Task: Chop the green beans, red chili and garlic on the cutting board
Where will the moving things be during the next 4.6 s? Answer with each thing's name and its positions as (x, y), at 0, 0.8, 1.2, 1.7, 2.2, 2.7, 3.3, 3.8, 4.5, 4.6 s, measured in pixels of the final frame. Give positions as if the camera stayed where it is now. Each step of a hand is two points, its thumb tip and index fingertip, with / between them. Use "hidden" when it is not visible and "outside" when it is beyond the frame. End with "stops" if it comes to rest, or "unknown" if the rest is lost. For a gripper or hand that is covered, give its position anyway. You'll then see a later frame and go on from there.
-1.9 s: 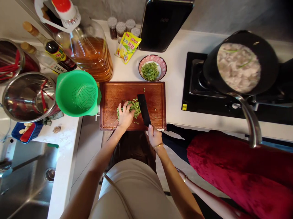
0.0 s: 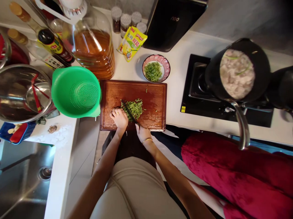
black cleaver: (130, 114) (133, 115) (129, 119) (128, 115) (138, 112) (142, 113) (139, 113) (134, 115) (126, 118) (125, 117)
pile of chopped green beans: (133, 109) (131, 112) (132, 111) (133, 110) (127, 113) (128, 113) (127, 112) (128, 113) (131, 111) (131, 110)
left hand: (123, 112)/(122, 110) (119, 109)/(120, 108) (117, 111)/(116, 110) (118, 111)/(117, 111) (120, 106)/(122, 106) (125, 102)/(125, 103) (123, 102)/(123, 102) (122, 102)/(125, 99) (117, 114)/(116, 113) (117, 114)/(116, 113)
right hand: (136, 124)/(137, 125) (141, 129)/(140, 129) (136, 131)/(138, 133) (134, 126)/(136, 126) (143, 126)/(139, 131) (145, 128)/(142, 133) (143, 128)/(140, 133) unknown

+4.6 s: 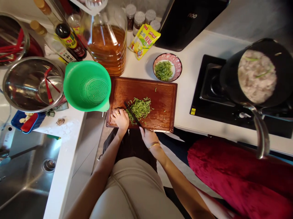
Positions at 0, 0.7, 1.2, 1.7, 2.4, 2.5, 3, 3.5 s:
black cleaver: (133, 115) (135, 110) (142, 112) (141, 112) (150, 110) stops
left hand: (125, 111)/(123, 111) (124, 112)/(123, 111) (131, 121)/(134, 120) (127, 121)/(127, 118) (135, 117)/(136, 116) (134, 117)/(135, 116) (137, 116)/(138, 115) (138, 115)/(140, 114)
right hand: (140, 128)/(142, 131) (140, 121)/(140, 126) (147, 126)/(145, 129) (146, 127)/(144, 130) (153, 126)/(148, 128) stops

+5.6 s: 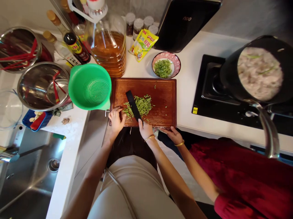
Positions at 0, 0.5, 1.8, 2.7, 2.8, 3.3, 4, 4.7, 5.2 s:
black cleaver: (134, 108) (141, 105) (129, 110) (142, 102) (143, 102) (146, 103) (145, 104) (131, 109) (132, 108)
left hand: (126, 114)/(123, 109) (128, 115)/(127, 113) (125, 116)/(125, 111) (127, 106)/(127, 107) (128, 105)/(127, 107) (132, 107)/(133, 107) (124, 109)/(124, 108) (124, 115)/(125, 111) (126, 115)/(128, 114)
right hand: (140, 120)/(140, 122) (146, 120)/(145, 124) (135, 123)/(137, 126) (144, 116)/(143, 120) (146, 116)/(145, 121) (148, 118)/(147, 122) (148, 119)/(146, 123) (136, 122)/(138, 126) (137, 122)/(139, 126)

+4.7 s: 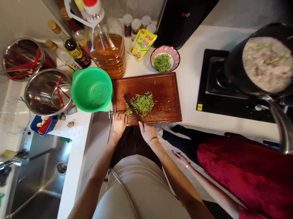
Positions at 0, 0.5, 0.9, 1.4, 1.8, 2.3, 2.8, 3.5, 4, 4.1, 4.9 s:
black cleaver: (133, 109) (134, 109) (135, 109) (131, 113) (128, 107) (129, 113) (130, 104) (162, 105) (168, 113) (168, 115) (156, 111)
pile of chopped green beans: (142, 104) (142, 104) (142, 104) (142, 104) (142, 104) (142, 104) (142, 104) (145, 105) (145, 104) (147, 104) (151, 99)
left hand: (127, 116)/(127, 112) (129, 116)/(130, 114) (128, 119)/(129, 115) (128, 117)/(128, 114) (128, 117)/(128, 115) (125, 119)/(126, 117) (127, 117)/(128, 115) (136, 105)/(137, 104) (136, 108)/(133, 99) (139, 106)/(137, 97) (163, 104)/(162, 96)
right hand: (139, 122)/(142, 126) (140, 122)/(142, 127) (141, 122)/(143, 126) (137, 124)/(140, 128) (133, 117)/(136, 121) (135, 125)/(139, 129) (137, 117)/(138, 122) (164, 115)/(161, 124) (170, 122)/(165, 129) (169, 123)/(164, 130) (155, 118)/(151, 126)

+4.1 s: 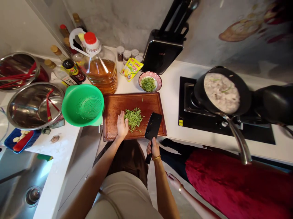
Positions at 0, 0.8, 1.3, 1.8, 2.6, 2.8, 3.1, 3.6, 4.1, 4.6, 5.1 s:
black cleaver: (153, 128) (143, 125) (165, 91) (166, 87) (169, 86) (171, 88) (168, 113) (157, 120) (141, 115) (141, 122) (133, 115)
pile of chopped green beans: (134, 119) (138, 114) (162, 82) (153, 79) (156, 84) (156, 84) (135, 116) (134, 116) (132, 116) stops
left hand: (128, 119)/(125, 111) (148, 119)/(147, 111) (166, 82)/(165, 78) (167, 78)/(168, 72) (158, 77)/(159, 76) (159, 76)/(157, 76) (147, 90)/(147, 90) (140, 116)/(144, 116) (135, 131)/(126, 118) (133, 122)/(123, 109) (121, 113)/(117, 106)
right hand: (154, 136)/(150, 143) (142, 132)/(138, 139) (165, 96)/(163, 105) (168, 89)/(167, 97) (172, 91)/(171, 99) (174, 94)/(172, 103) (170, 123)/(169, 130) (155, 133)/(156, 135) (146, 127)/(147, 128) (148, 125)/(149, 127) (140, 123)/(143, 126)

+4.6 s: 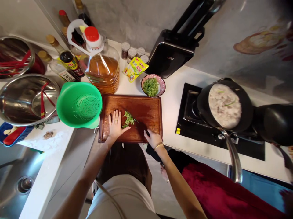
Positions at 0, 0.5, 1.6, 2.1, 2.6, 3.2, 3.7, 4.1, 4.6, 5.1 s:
black cleaver: (139, 127) (131, 119) (144, 130) (132, 131) (164, 98) (168, 95) (172, 99) (153, 118) (135, 135) (126, 129)
pile of chopped green beans: (128, 119) (128, 120) (134, 122) (132, 122) (160, 88) (156, 87) (153, 86) stops
left hand: (130, 127)/(121, 112) (119, 117)/(115, 108) (133, 120)/(137, 115) (135, 121)/(137, 115) (166, 85)/(169, 82) (165, 88)/(167, 80) (151, 86)/(152, 84) (132, 126)/(136, 123) (126, 133)/(120, 121) (130, 135)/(128, 123)
right hand: (144, 132)/(146, 133) (137, 129)/(139, 131) (144, 141)/(139, 147) (132, 140)/(126, 147) (164, 105)/(158, 113) (171, 100)/(166, 108) (172, 111)/(166, 119) unknown

